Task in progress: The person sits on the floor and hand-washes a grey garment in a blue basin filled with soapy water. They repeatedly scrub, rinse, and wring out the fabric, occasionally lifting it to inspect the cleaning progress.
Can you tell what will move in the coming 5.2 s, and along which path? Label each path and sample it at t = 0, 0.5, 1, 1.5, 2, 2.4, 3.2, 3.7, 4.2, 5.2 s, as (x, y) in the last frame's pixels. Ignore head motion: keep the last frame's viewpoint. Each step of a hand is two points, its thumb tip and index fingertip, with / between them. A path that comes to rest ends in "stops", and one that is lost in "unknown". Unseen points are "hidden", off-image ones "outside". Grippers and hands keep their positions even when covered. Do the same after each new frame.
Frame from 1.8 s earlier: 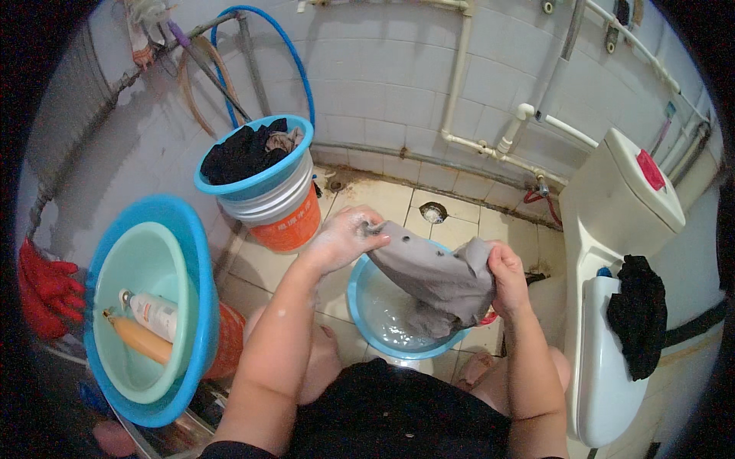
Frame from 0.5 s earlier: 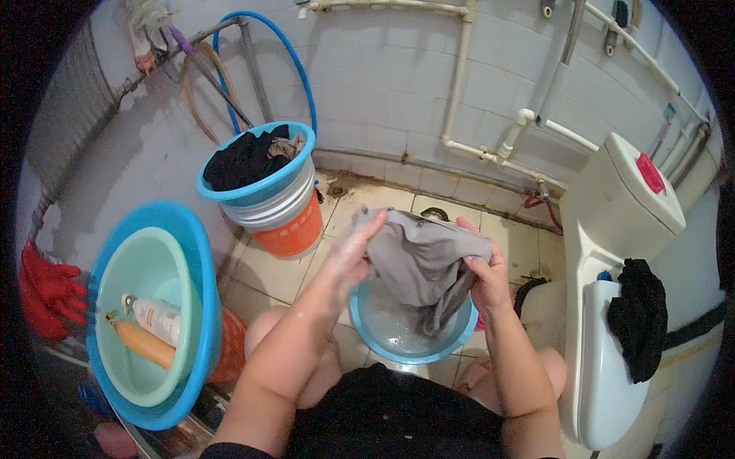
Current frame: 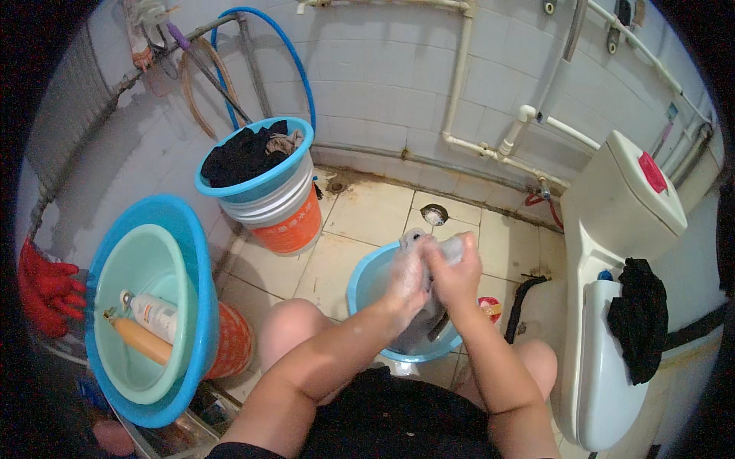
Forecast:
grey garment: (430, 301) (430, 271) (427, 317) (430, 304) (420, 283) (395, 255) (427, 281) (419, 280) (413, 284) (426, 253)
left hand: (422, 232)/(428, 236) (406, 226)/(422, 229) (425, 251)/(438, 254) (448, 288)/(448, 236) (432, 252)/(437, 242) (340, 197)/(371, 189) (414, 228)/(444, 238) (403, 223)/(424, 233) (408, 239)/(426, 251) (407, 209)/(428, 207)
right hand: (427, 253)/(445, 250) (461, 234)/(468, 237) (428, 248)/(441, 257) (437, 246)/(440, 249) (424, 284)/(439, 255) (460, 269)/(451, 255) (433, 255)/(447, 234) (401, 274)/(422, 260) (431, 246)/(438, 243) (460, 234)/(466, 223)

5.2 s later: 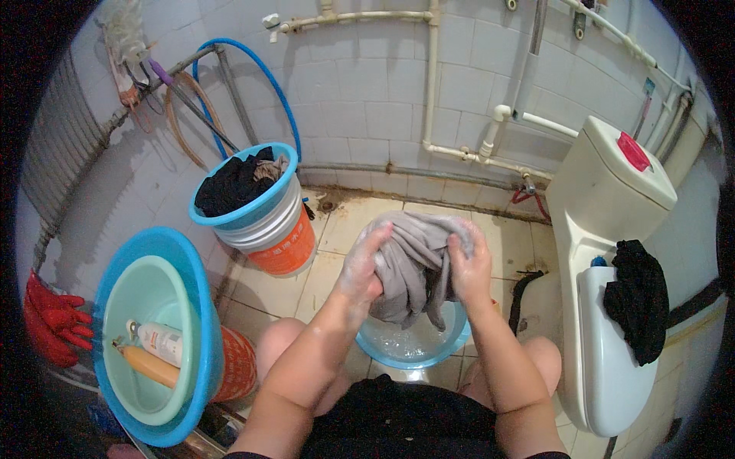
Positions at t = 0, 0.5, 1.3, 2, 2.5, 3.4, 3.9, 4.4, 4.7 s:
grey garment: (411, 262) (415, 282) (411, 260) (414, 291) (405, 254) (429, 281) (408, 289) (415, 304) (413, 290)
left hand: (388, 222)/(409, 218) (390, 229)/(404, 233) (375, 229)/(400, 235) (404, 245)/(422, 239) (363, 227)/(386, 222) (424, 250)/(440, 251) (398, 240)/(413, 242) (408, 255)/(417, 258) (410, 245)/(423, 248)
right hand: (443, 240)/(448, 229) (422, 254)/(434, 234) (460, 255)/(453, 215) (417, 260)/(435, 233) (485, 238)/(468, 228) (432, 255)/(446, 240) (415, 267)/(420, 248) (410, 280)/(420, 266) (422, 267)/(429, 245)

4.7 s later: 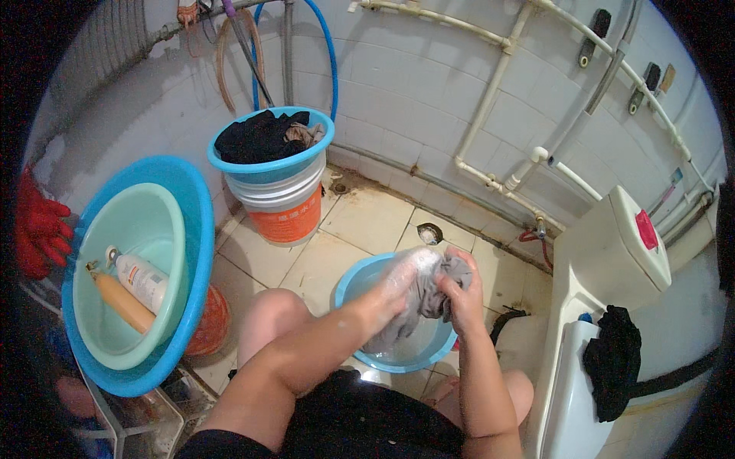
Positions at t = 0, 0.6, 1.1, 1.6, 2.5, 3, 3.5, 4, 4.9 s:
grey garment: (423, 296) (465, 280) (460, 277) (439, 298) (412, 276) (418, 294) (429, 310) (479, 291) (436, 305)
left hand: (433, 252)/(444, 259) (444, 308)/(447, 262) (423, 242)/(447, 241) (435, 252)/(449, 252) (408, 236)/(426, 247) (419, 253)/(433, 261) (445, 269)/(445, 255) (440, 300)/(447, 265) (429, 258)/(442, 264)
right hand: (439, 276)/(449, 257) (506, 264)/(519, 239) (513, 280)/(523, 262) (442, 270)/(459, 262) (410, 313)/(417, 293) (418, 293)/(430, 278) (437, 286)/(449, 263) (511, 277)/(525, 255) (439, 285)/(453, 274)

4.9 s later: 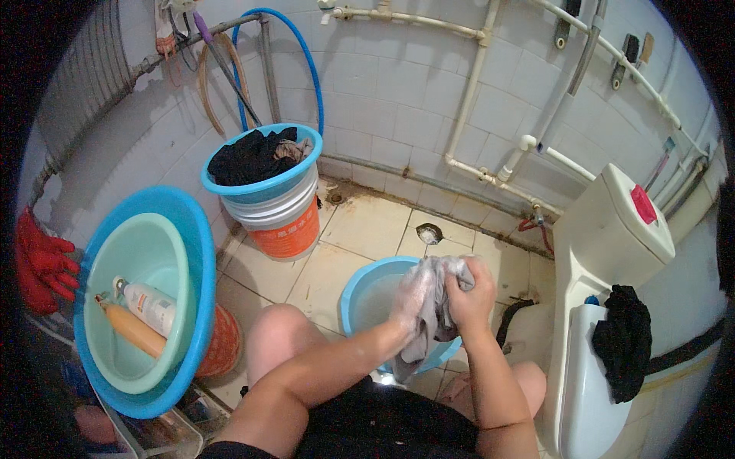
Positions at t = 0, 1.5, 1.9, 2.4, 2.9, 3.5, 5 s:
grey garment: (433, 304) (426, 298) (434, 281) (428, 283) (447, 298) (445, 283) (422, 306)
left hand: (421, 258)/(435, 263) (430, 253)/(441, 255) (423, 242)/(432, 245) (424, 249)/(429, 254) (448, 267)/(454, 265) (431, 251)/(432, 243) (421, 258)/(437, 262)
right hand: (434, 284)/(446, 272) (423, 294)/(438, 279) (446, 279)/(455, 246) (432, 294)/(439, 278) (466, 268)/(467, 261) (456, 265)/(462, 247) (412, 306)/(426, 281)

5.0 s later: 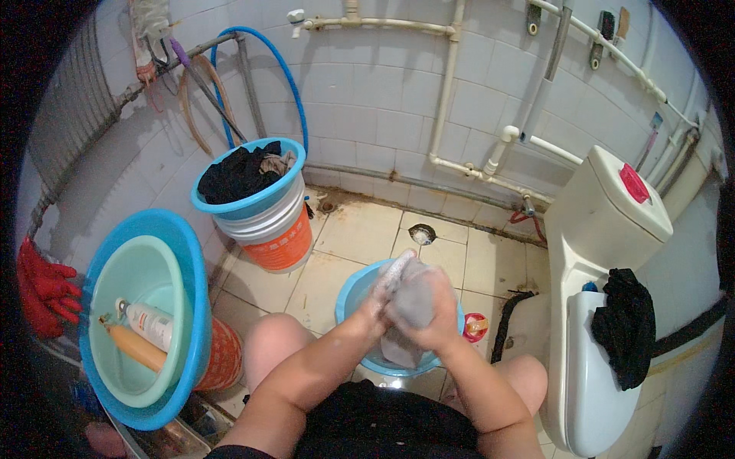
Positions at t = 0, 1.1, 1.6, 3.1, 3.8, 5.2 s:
grey garment: (409, 308) (449, 266) (463, 276) (398, 275) (403, 284) (416, 300)
left hand: (405, 259)/(422, 262) (396, 258)/(395, 235) (395, 291)/(397, 271) (361, 226)/(379, 225) (399, 263)/(414, 270) (411, 256)/(428, 269)
right hand: (397, 308)/(408, 282) (524, 236)/(519, 230) (545, 230)/(527, 222) (423, 291)/(424, 264) (390, 295)/(393, 296) (457, 255)/(453, 255)

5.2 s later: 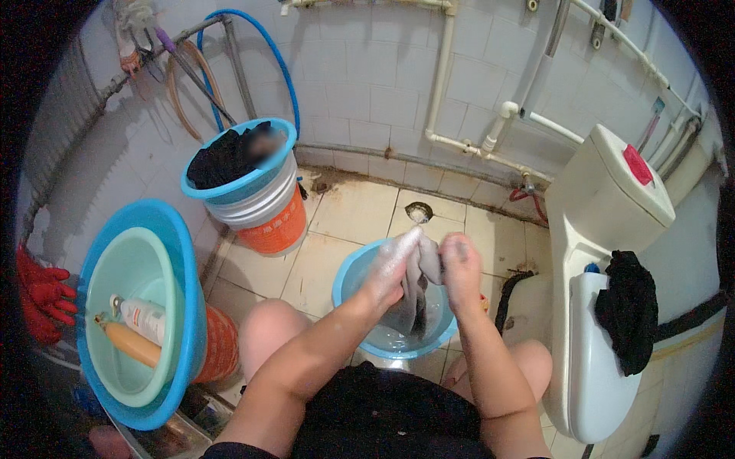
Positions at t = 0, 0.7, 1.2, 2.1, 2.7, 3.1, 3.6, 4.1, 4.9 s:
grey garment: (418, 281) (408, 290) (401, 301) (398, 303) (400, 292) (415, 265) (419, 284) (421, 274) (422, 276)
left hand: (413, 234)/(430, 248) (404, 261)/(400, 267) (389, 324)/(395, 298) (389, 284)/(391, 294) (403, 265)/(399, 265) (412, 221)/(419, 224) (411, 256)/(416, 252) (409, 267)/(421, 241) (416, 273)/(429, 244)
right hand: (460, 234)/(455, 234) (428, 284)/(431, 269) (405, 333)/(408, 299) (405, 306)/(406, 293) (404, 314)/(405, 293) (422, 295)/(440, 281) (443, 261)/(444, 253) (437, 265)/(429, 256) (428, 268)/(427, 263)

